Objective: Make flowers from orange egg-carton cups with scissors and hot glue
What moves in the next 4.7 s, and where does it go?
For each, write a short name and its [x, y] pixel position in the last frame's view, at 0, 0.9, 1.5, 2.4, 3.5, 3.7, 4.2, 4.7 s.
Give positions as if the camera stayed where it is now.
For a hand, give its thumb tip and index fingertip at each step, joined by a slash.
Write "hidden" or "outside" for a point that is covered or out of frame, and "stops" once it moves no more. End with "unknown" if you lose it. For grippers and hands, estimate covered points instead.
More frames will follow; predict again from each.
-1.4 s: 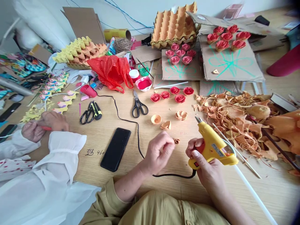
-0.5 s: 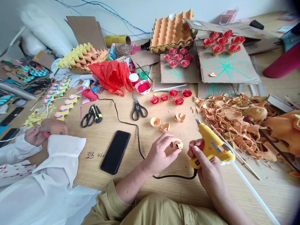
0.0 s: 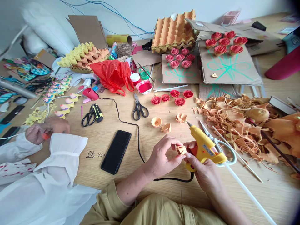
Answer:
small rolled orange flower bud: [181, 150] [179, 152] [179, 151] [180, 156] [181, 153] [180, 153] [181, 153] [179, 150]
left hand: [185, 154]/[183, 149] [183, 156]/[183, 152] [183, 156]/[183, 150] [181, 157]/[188, 156] [181, 157]/[189, 152] [180, 156]/[188, 153] [180, 157]/[189, 151] [179, 153]/[184, 148]

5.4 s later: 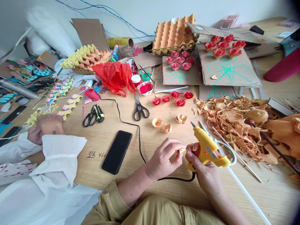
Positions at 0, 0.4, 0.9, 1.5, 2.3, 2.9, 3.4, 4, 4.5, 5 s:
yellow hot glue gun: [208, 148] [219, 147] [204, 147] [210, 148] [205, 147] [203, 146] [204, 146] [206, 145] [207, 146] [216, 146]
small rolled orange flower bud: [180, 151] [174, 145] [181, 151] [165, 136] [150, 133] [152, 133] hidden hidden [152, 132] [152, 130]
orange egg-carton petal cup: [166, 128] [166, 128] [166, 128] [166, 128] [166, 128] [166, 128] [167, 129] [169, 135] stops
left hand: [180, 153]/[187, 149] [174, 148]/[180, 143] [183, 155]/[187, 150] [165, 139]/[170, 135] [151, 134]/[151, 132] [153, 137]/[151, 130] [166, 136]/[166, 135] [164, 137]/[162, 133] [154, 136]/[154, 131] [152, 132]/[154, 128]
right hand: [189, 152]/[193, 153] [197, 148]/[202, 149] [187, 151]/[190, 151] [192, 150]/[193, 150] [198, 151]/[193, 144] [199, 149]/[192, 144] [197, 153]/[192, 143] [201, 150]/[193, 146] [201, 149]/[193, 145] [210, 150]/[202, 145]

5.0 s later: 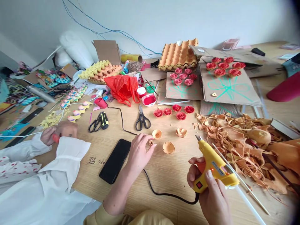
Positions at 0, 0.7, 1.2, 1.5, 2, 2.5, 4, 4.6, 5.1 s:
yellow hot glue gun: [214, 165] [214, 167] [214, 167] [213, 167] [212, 166] [207, 168] [213, 164] stops
orange egg-carton petal cup: [168, 148] [171, 148] [171, 145] [170, 143] [171, 145] [162, 137] [174, 163] stops
left hand: [152, 143]/[153, 140] [172, 154]/[173, 148] [170, 150]/[171, 152] [169, 149]/[170, 151] [168, 149]/[169, 152] [162, 143]/[161, 142] [167, 160]/[169, 151] [164, 150]/[166, 150] [165, 149]/[168, 141]
right hand: [207, 169]/[199, 163] [204, 170]/[198, 165] [202, 169]/[198, 166] [201, 169]/[197, 165] [200, 169]/[197, 165] [199, 172]/[190, 168] [191, 164]/[196, 163] stops

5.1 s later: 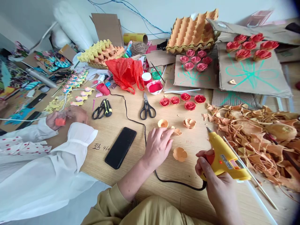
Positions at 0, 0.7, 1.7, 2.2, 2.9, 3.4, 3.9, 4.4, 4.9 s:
yellow hot glue gun: [225, 158] [223, 158] [219, 155] [218, 155] [216, 153] [219, 156] [229, 155] [221, 155] [221, 155]
orange egg-carton petal cup: [180, 154] hidden [182, 158] [186, 154] [185, 155] [189, 159] [175, 144] [185, 151] [188, 153]
orange egg-carton petal cup: [176, 131] [182, 152] [182, 156] [185, 152] [185, 154] [190, 157] [197, 155] [193, 155] [192, 154]
left hand: [171, 139]/[174, 132] [176, 158]/[179, 160] [176, 152]/[177, 154] [182, 151]/[190, 150] [184, 153]/[188, 152] [186, 151]/[191, 151] [176, 140]/[175, 139] [193, 157]/[193, 144] [197, 159]/[196, 148]
right hand: [200, 157]/[204, 156] [199, 157]/[203, 156] [197, 156]/[199, 156] [194, 156]/[199, 154] [195, 155]/[198, 154] [196, 153]/[199, 156] [204, 152]/[208, 155] [198, 152]/[203, 155] [198, 152]/[202, 155]

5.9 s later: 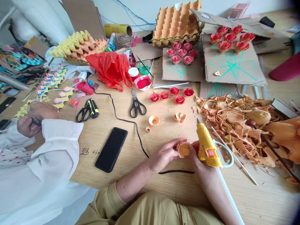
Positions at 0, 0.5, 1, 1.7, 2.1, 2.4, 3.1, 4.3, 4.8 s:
yellow hot glue gun: [207, 147] [202, 148] [205, 148] [201, 149] [207, 147] [207, 147] [217, 148] [220, 147] [215, 146]
orange egg-carton petal cup: [181, 149] [179, 150] [174, 149] [176, 152] [179, 151] [180, 151] [179, 148] [172, 141] [172, 141]
orange egg-carton petal cup: [184, 150] [179, 150] [176, 150] [177, 152] [182, 152] [183, 152] [187, 153] [190, 152] [187, 153]
left hand: [180, 154]/[188, 140] [184, 148]/[186, 142] [180, 147]/[182, 144] [183, 153]/[186, 147] [180, 143]/[187, 146] [181, 144]/[188, 146] [180, 142]/[182, 142] unknown
right hand: [189, 146]/[193, 148] [186, 149]/[188, 149] [186, 148]/[189, 149] [183, 150]/[186, 150] [187, 147]/[191, 148] [188, 146]/[191, 148] [193, 146]/[198, 148] [194, 147]/[196, 150] [191, 148]/[196, 150]

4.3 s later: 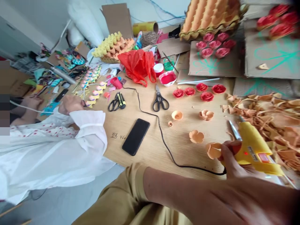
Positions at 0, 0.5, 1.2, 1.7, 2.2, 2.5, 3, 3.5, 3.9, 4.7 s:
yellow hot glue gun: [255, 150] [247, 148] [247, 149] [247, 151] [225, 156] [225, 157] [224, 157] [224, 158] [223, 158] [222, 155]
orange egg-carton petal cup: [214, 151] [210, 151] [215, 153] [205, 128] [191, 122] stops
right hand: [219, 147]/[222, 150] [216, 147]/[222, 150] [219, 146]/[225, 149] [228, 150]/[220, 148] [211, 159]/[209, 165] [211, 159]/[209, 165] [209, 158]/[209, 164] [209, 159]/[208, 163] [208, 158]/[207, 163] [207, 157]/[203, 159]

